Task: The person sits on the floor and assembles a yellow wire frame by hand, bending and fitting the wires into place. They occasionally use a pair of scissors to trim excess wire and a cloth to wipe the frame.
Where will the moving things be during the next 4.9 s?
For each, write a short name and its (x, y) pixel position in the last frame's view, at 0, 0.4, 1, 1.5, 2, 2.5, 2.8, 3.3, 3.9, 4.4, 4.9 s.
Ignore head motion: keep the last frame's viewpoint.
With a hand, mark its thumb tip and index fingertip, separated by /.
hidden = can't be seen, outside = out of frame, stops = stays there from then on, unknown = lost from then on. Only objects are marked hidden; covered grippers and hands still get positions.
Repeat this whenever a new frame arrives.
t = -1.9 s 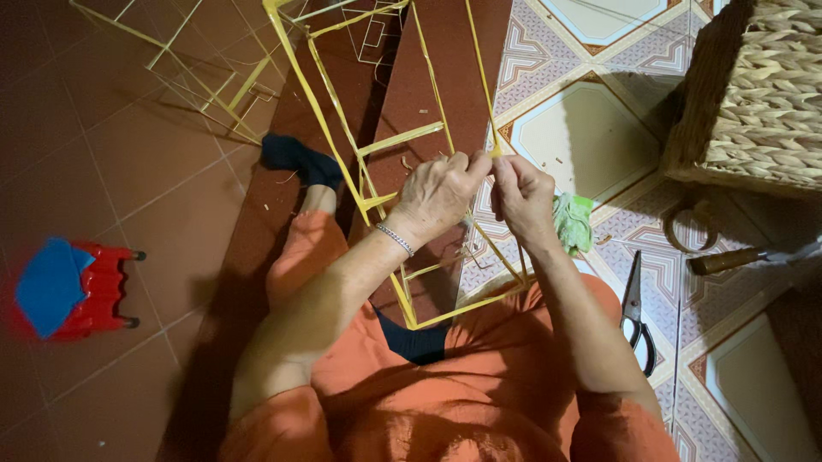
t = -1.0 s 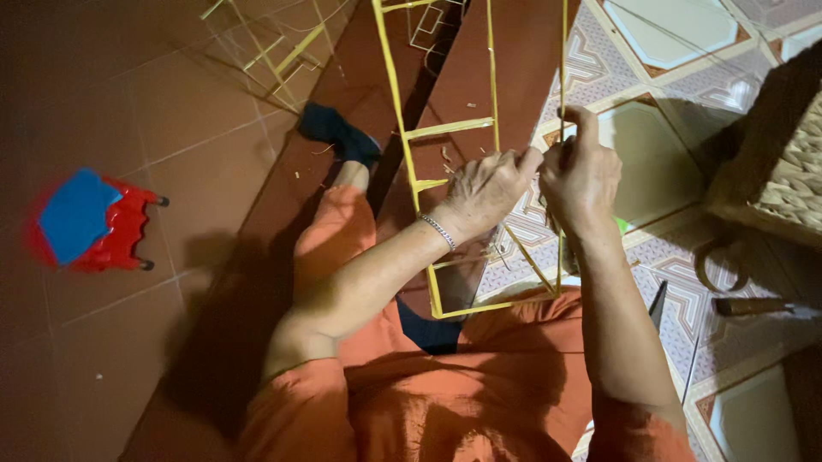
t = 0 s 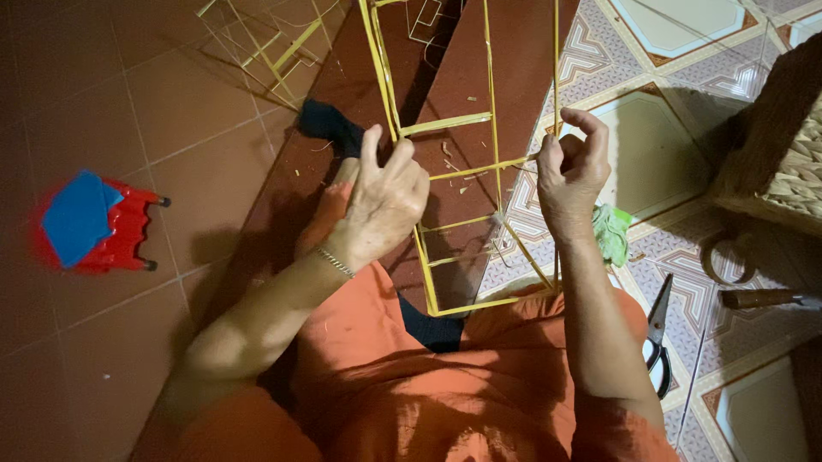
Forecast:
left hand: (417, 187)/(416, 182) (430, 194)/(433, 164) (441, 184)/(441, 151) (401, 76)/(418, 80) (369, 21)/(402, 26) (400, 4)/(403, 12) outside outside outside outside outside
right hand: (553, 139)/(569, 117) (528, 143)/(567, 113) (487, 170)/(497, 172) (488, 179)/(497, 183) (484, 183)/(501, 190) (482, 188)/(500, 193) (480, 187)/(499, 192) (477, 187)/(499, 193) (471, 190)/(492, 190) (475, 191)/(494, 197) (474, 194)/(493, 199)

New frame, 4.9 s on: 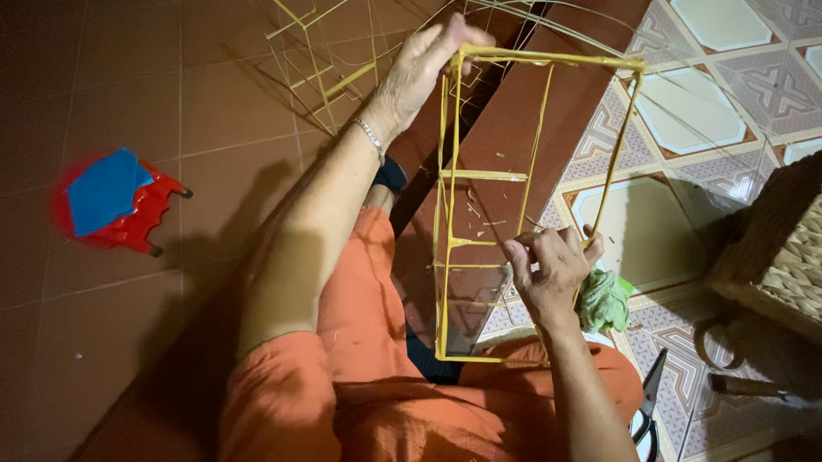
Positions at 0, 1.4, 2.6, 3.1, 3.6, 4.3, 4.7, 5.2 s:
yellow box-shaped wire frame: (509, 193) (508, 185) (489, 213) (481, 216) (521, 193) (525, 191) (526, 192) (518, 190)
left hand: (453, 24)/(484, 50) (449, 52)/(462, 64) (440, 242)/(449, 232) unknown
right hand: (506, 239)/(523, 247) (500, 234)/(519, 243) (505, 239)/(511, 234) (562, 274)/(569, 256) (593, 286)/(578, 275) (585, 281)/(567, 271) (588, 286)/(587, 279) (554, 304)/(566, 293)

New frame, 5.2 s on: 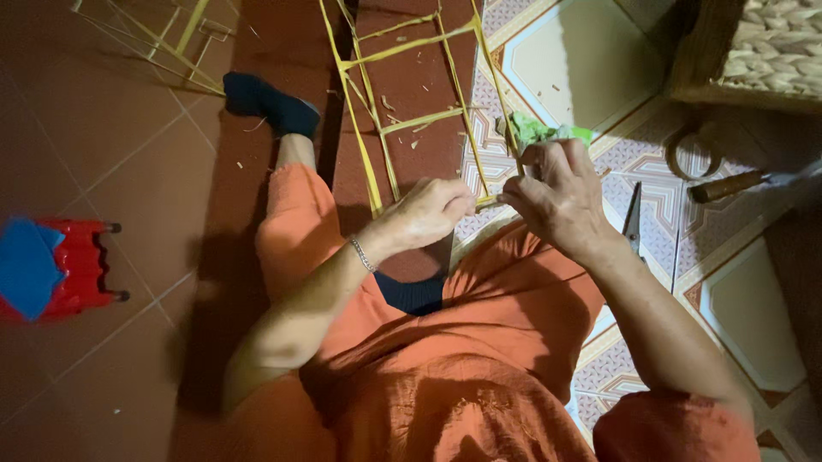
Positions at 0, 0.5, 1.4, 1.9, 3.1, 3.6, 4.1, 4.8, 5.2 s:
yellow box-shaped wire frame: (417, 80) (410, 77) (415, 72) (395, 88) (395, 92) (359, 95) (254, 88) (124, 161) (148, 196)
light green cloth: (542, 133) (542, 133) (542, 133) (542, 133) (542, 133) (549, 170) (582, 146) (302, 198) (600, 142)
left hand: (470, 199)/(468, 207) (467, 200)/(462, 204) (441, 204)/(447, 186) (380, 216)/(376, 210) (411, 188)/(407, 183) (404, 86)/(402, 93) (205, 4)/(207, 14) (295, 166)/(293, 171) (307, 164)/(304, 169)
right hand: (506, 199)/(513, 183) (496, 196)/(516, 189) (513, 176)/(516, 180) (494, 185)/(496, 159) (444, 213)/(463, 215) (539, 213)/(560, 171) (603, 164)/(617, 150) (335, 201)/(339, 184) (600, 175)/(616, 170)

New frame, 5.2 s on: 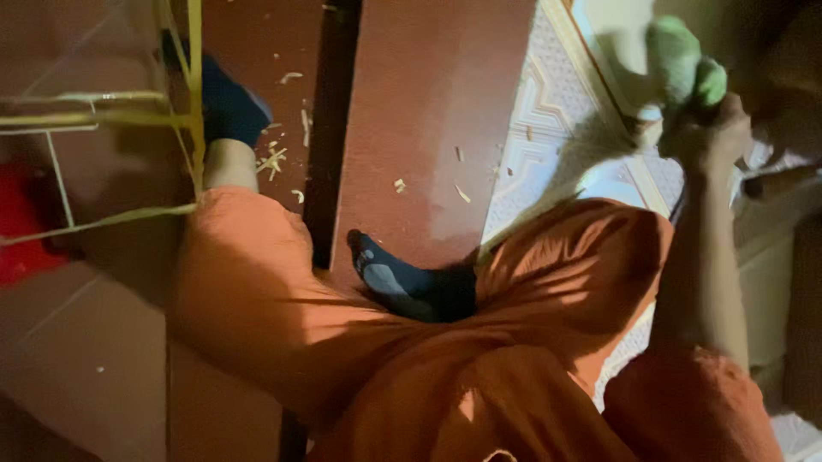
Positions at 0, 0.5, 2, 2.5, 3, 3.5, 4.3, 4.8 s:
yellow box-shaped wire frame: (84, 103) (94, 86) outside outside outside outside outside outside
light green cloth: (681, 67) (391, 146) (397, 179) stops
left hand: (301, 65)/(297, 71) (302, 61)/(296, 69) outside outside outside/(670, 3) (644, 60)/(621, 81) (555, 0)/outside (523, 18)/(504, 6)
right hand: (666, 110)/(687, 107) (404, 175)/(410, 150) (507, 118)/(509, 92) (649, 74)/(660, 56) (607, 74)/(610, 71) (723, 65)/(713, 48) (766, 28)/(786, 24) (771, 44)/(732, 54)

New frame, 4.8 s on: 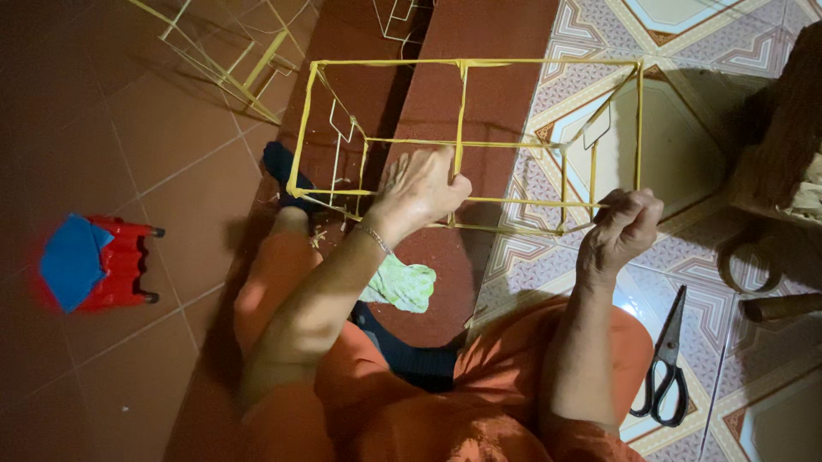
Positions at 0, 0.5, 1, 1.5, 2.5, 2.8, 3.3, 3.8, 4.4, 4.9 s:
left hand: (454, 178)/(445, 170) (459, 130)/(455, 146) (452, 97)/(454, 108) (465, 68)/(458, 72) (526, 208)/(526, 210) (526, 204)/(513, 219) (546, 196)/(541, 196) (319, 160)/(302, 148) (295, 153)/(299, 156) (280, 111)/(313, 122)
right hand: (636, 198)/(620, 204) (627, 190)/(609, 209) (610, 185)/(601, 214) (608, 179)/(599, 208) (610, 184)/(589, 197) (616, 187)/(635, 169) (625, 183)/(642, 170) (632, 182)/(648, 172) (630, 185)/(646, 177) (624, 188)/(638, 182)

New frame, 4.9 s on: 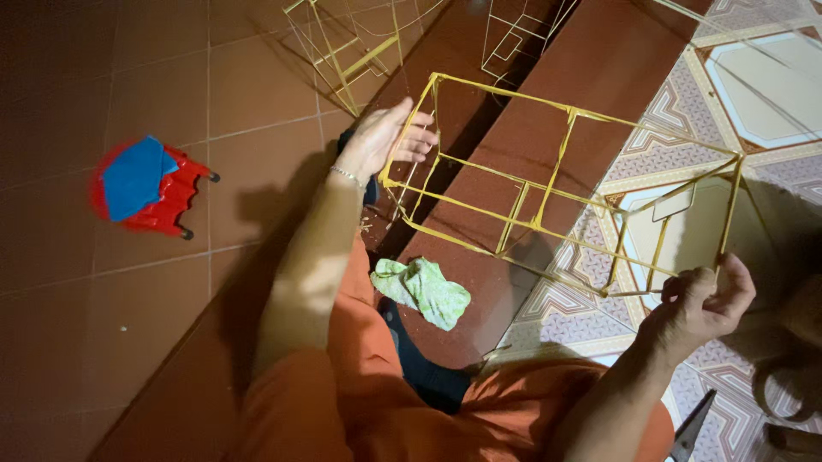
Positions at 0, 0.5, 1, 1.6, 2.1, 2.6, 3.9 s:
yellow box-shaped wire frame: (552, 187) (593, 198) (619, 221) (611, 227) (608, 226) (608, 221) (610, 219)
left hand: (409, 99)/(428, 118) (441, 127)/(438, 137) (475, 105)/(479, 139) (468, 131)/(463, 137) (455, 131)/(465, 118) (489, 129)/(476, 118) (467, 146)/(471, 131)
right hand: (706, 267)/(721, 266) (767, 297)/(795, 296) (815, 335)/outside (807, 333)/outside (806, 332)/outside (808, 327)/outside (812, 325)/outside

